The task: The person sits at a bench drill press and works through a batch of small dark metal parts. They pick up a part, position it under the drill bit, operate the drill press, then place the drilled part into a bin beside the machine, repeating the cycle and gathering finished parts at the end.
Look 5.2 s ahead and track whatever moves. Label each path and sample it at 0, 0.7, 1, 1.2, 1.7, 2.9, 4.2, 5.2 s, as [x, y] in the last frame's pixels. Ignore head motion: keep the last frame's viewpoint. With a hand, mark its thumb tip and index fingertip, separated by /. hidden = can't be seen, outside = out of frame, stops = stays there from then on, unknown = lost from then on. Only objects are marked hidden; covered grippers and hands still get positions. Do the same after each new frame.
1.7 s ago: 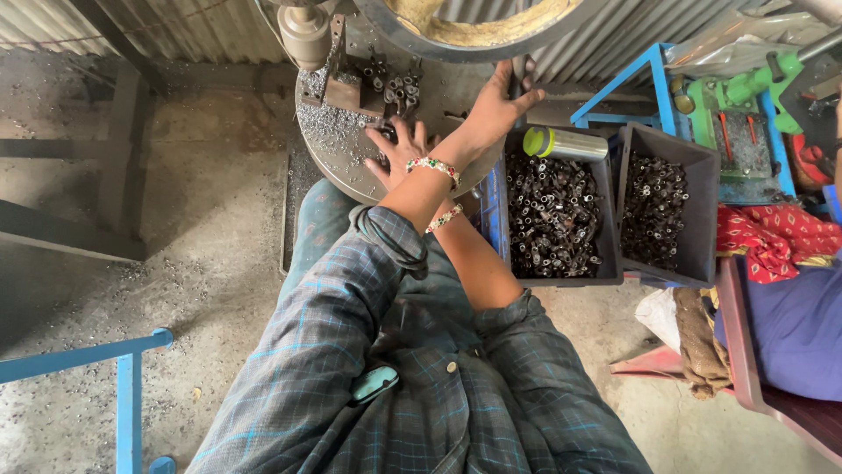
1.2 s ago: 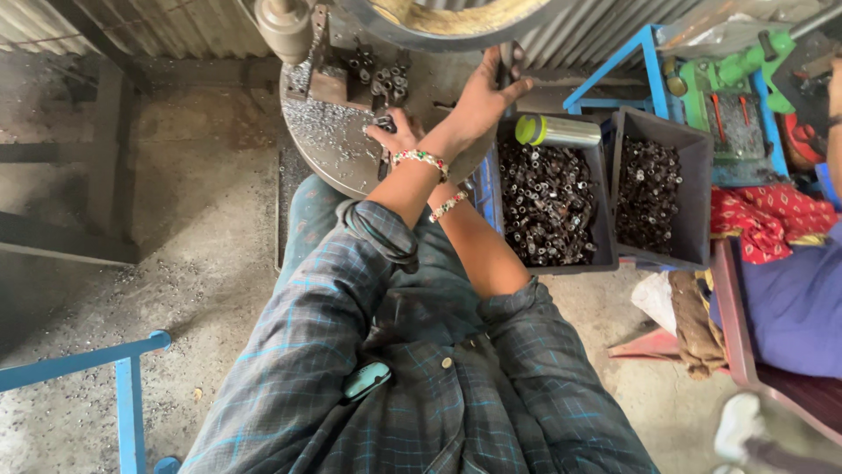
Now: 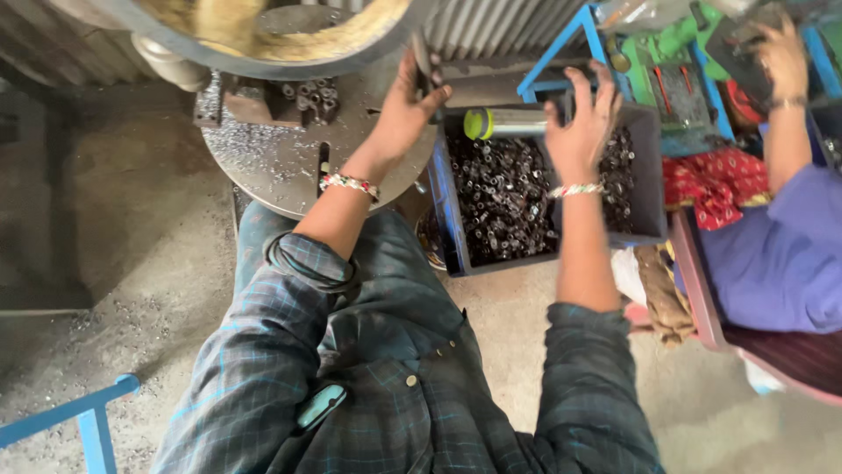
steel drill press feed lever: [424, 63] [428, 57] [425, 57] [426, 56] [430, 53] [440, 38] [445, 35] [448, 49]
small dark metal part: hidden hidden hidden hidden [361, 104] [199, 91] [189, 103] [210, 101]
left hand: [448, 96]/[440, 64] [361, 88]/[321, 64] [357, 113]/[341, 84] [360, 134]/[351, 105] [379, 113]/[366, 96] [190, 78]/[197, 75] [160, 80]/[165, 99] [196, 79]/[195, 102]
right hand: [548, 108]/[568, 72] [377, 49]/[397, 34] [380, 50]/[407, 30] [386, 53]/[411, 30] [389, 50]/[419, 17] [399, 65]/[427, 37] [409, 87]/[438, 78] [409, 92]/[426, 73]

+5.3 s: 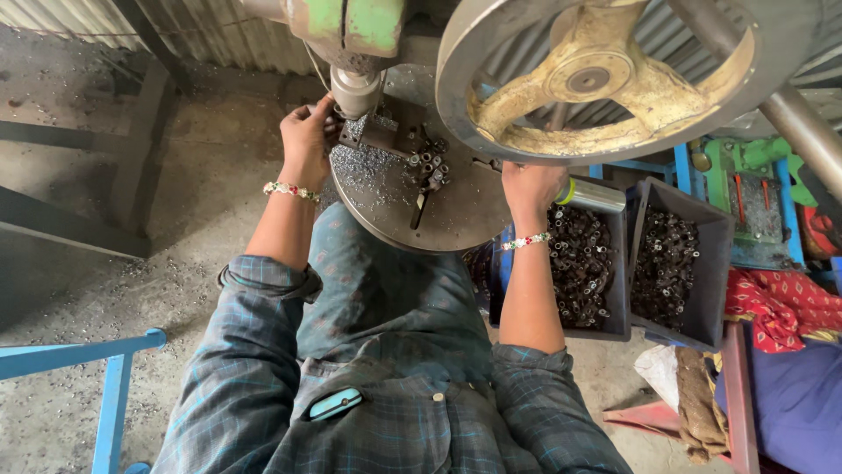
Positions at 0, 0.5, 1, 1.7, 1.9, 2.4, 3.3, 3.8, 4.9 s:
steel drill press feed lever: [556, 116] [542, 76] [555, 103] [554, 124] [555, 120] [550, 121] [544, 123] [544, 122] [558, 111]
small dark metal part: [334, 115] [339, 115] [331, 106] [324, 104] [324, 105] [345, 177] hidden hidden hidden
small dark metal part: hidden hidden hidden hidden hidden hidden hidden [439, 111] [306, 122]
left hand: [328, 89]/[321, 108] [332, 95]/[328, 111] [320, 83]/[317, 104] [308, 77]/[312, 93] [308, 77]/[315, 91] [348, 171]/[345, 169] [406, 148]/[404, 133] [435, 131]/[445, 110] [306, 122]/[302, 115]
right hand: [506, 148]/[524, 137] [499, 78]/[550, 45] [504, 115]/[539, 92] [509, 146]/[552, 123] [508, 146]/[563, 116] [507, 143]/[563, 120] [505, 141]/[548, 122] [505, 140]/[547, 123] [512, 139]/[564, 118]

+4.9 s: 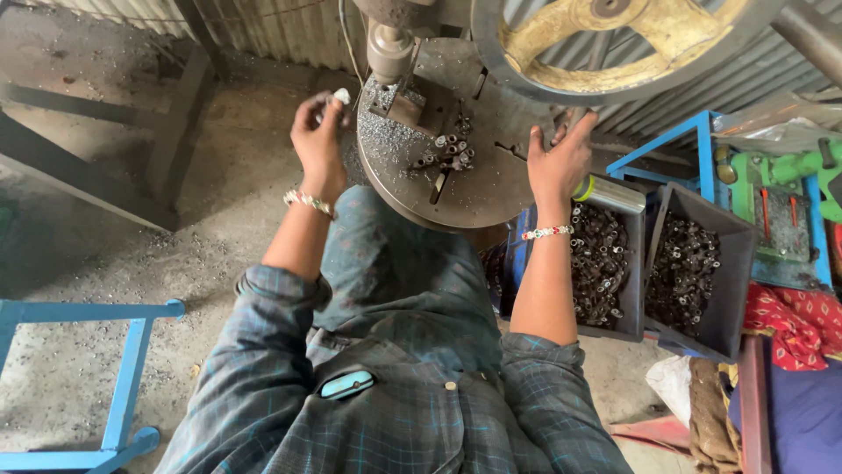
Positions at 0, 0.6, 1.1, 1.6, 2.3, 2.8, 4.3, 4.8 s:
steel drill press feed lever: [581, 103] [586, 99] [570, 59] [576, 89] [579, 105] [579, 96] [572, 124] [570, 120]
small dark metal part: [337, 101] [366, 88] [362, 88] [361, 88] [349, 90] [363, 93] [309, 97] [387, 162]
left hand: [337, 101]/[333, 95] [356, 70]/[370, 77] [362, 73]/[361, 77] [357, 77]/[358, 73] [347, 69]/[343, 88] [364, 70]/[360, 85] [297, 90]/[295, 99] [396, 162]/[387, 154]
right hand: [535, 129]/[588, 110] [536, 130]/[593, 108] [531, 40]/[579, 7] [526, 116]/[550, 87] [529, 134]/[579, 110] [526, 127]/[557, 120] [531, 137]/[586, 115] [528, 134]/[581, 112]

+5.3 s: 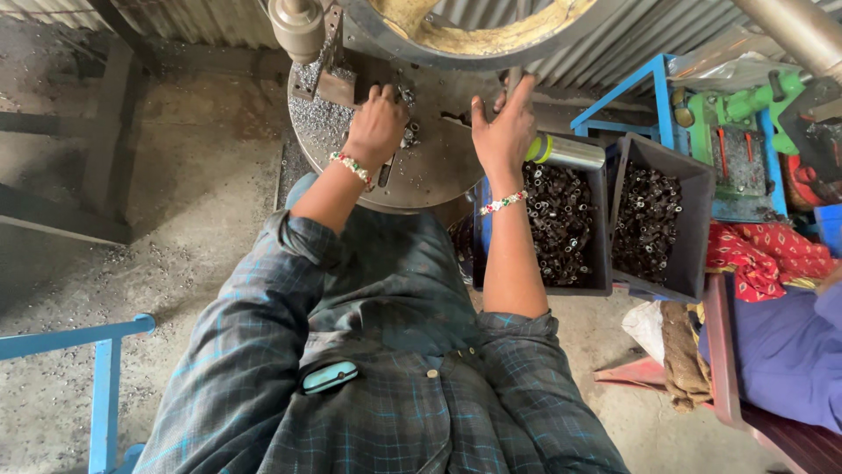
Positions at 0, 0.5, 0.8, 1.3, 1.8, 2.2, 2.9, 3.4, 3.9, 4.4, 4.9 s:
steel drill press feed lever: [514, 79] [517, 76] [522, 75] [528, 63] [530, 51] [517, 21] [516, 11] [533, 69] [527, 64] [523, 16] [526, 29]
small dark metal part: hidden [403, 98] [330, 148] [286, 72] [293, 64] [296, 70] [298, 68] [234, 48] [293, 73] [301, 75] [292, 67]
left hand: [402, 103]/[394, 105] [414, 111]/[407, 80] [329, 142]/[321, 139] [283, 75]/[278, 71] [286, 55]/[285, 45] [290, 63]/[288, 56] [291, 67]/[294, 63] [223, 43]/[228, 48] [282, 54]/[282, 69] [296, 50]/[299, 66] [274, 43]/[281, 55]
right hand: [475, 100]/[516, 77] [478, 99]/[515, 80] [480, 98]/[528, 70] [482, 100]/[523, 79] [481, 87]/[516, 75] [473, 15]/outside outside [485, 123]/[530, 92] [484, 110]/[524, 84] [477, 28]/[509, 1] [477, 43]/[507, 7]

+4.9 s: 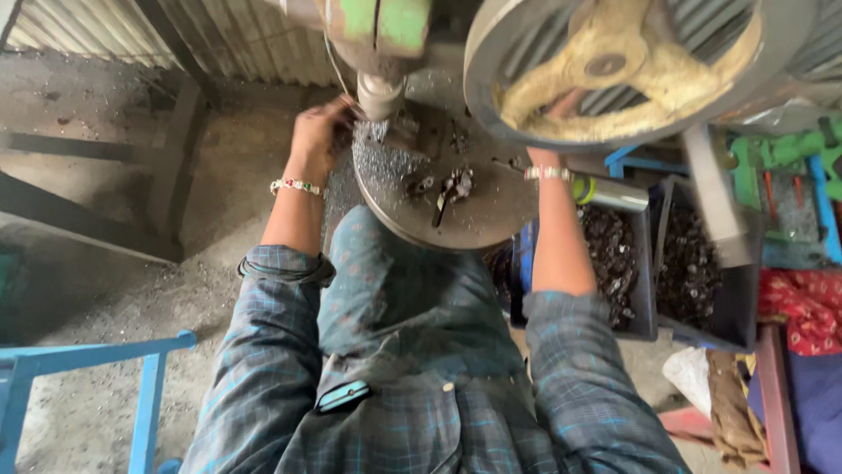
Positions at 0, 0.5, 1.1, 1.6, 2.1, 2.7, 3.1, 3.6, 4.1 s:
steel drill press feed lever: [576, 82] [566, 126] [561, 127] [567, 121] [565, 129] [564, 134] [568, 131] [569, 122] [567, 120]
small dark metal part: [353, 112] [359, 176] hidden hidden hidden hidden hidden hidden hidden
left hand: [339, 91]/[343, 102] [366, 172]/[359, 173] [448, 185]/[440, 177] [482, 156]/[474, 153] [435, 179]/[429, 170] [443, 264]/[440, 257] [439, 270]/[440, 261] [427, 281]/[431, 269] [428, 246]/[428, 236]
right hand: [527, 93]/[559, 62] [528, 144]/[580, 118] [522, 142]/[564, 123] [526, 141]/[571, 119] [528, 143]/[578, 118] [528, 141]/[578, 118] [528, 148]/[565, 130] stops

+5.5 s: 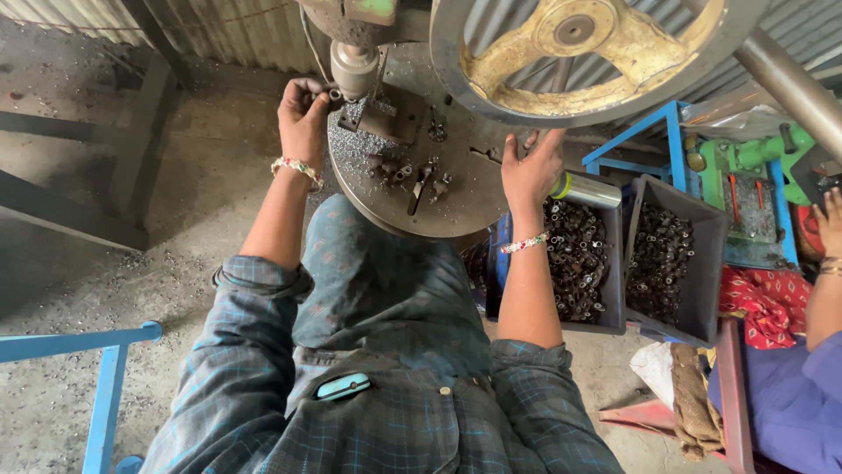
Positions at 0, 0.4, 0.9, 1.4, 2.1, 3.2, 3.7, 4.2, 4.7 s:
steel drill press feed lever: [555, 100] [549, 87] [552, 50] [555, 99] [558, 101] [561, 108] [546, 121] [542, 121] [547, 115]
small dark metal part: [329, 96] [331, 93] [338, 98] [322, 91] [341, 99] [250, 72] [396, 194] hidden hidden
small dark metal part: hidden hidden hidden hidden hidden hidden hidden [434, 156] [427, 139]
left hand: [328, 88]/[322, 83] [330, 88]/[330, 81] [337, 91]/[340, 86] [311, 69]/[308, 86] [335, 78]/[330, 91] [222, 57]/[235, 75] [399, 211]/[396, 203] [436, 175]/[447, 160] [431, 150]/[426, 132]
right hand: [510, 139]/[554, 116] [499, 108]/[530, 82] [512, 32]/[559, 1] [507, 137]/[550, 111] [511, 135]/[541, 130] [510, 142]/[555, 122] [507, 143]/[550, 123] stops

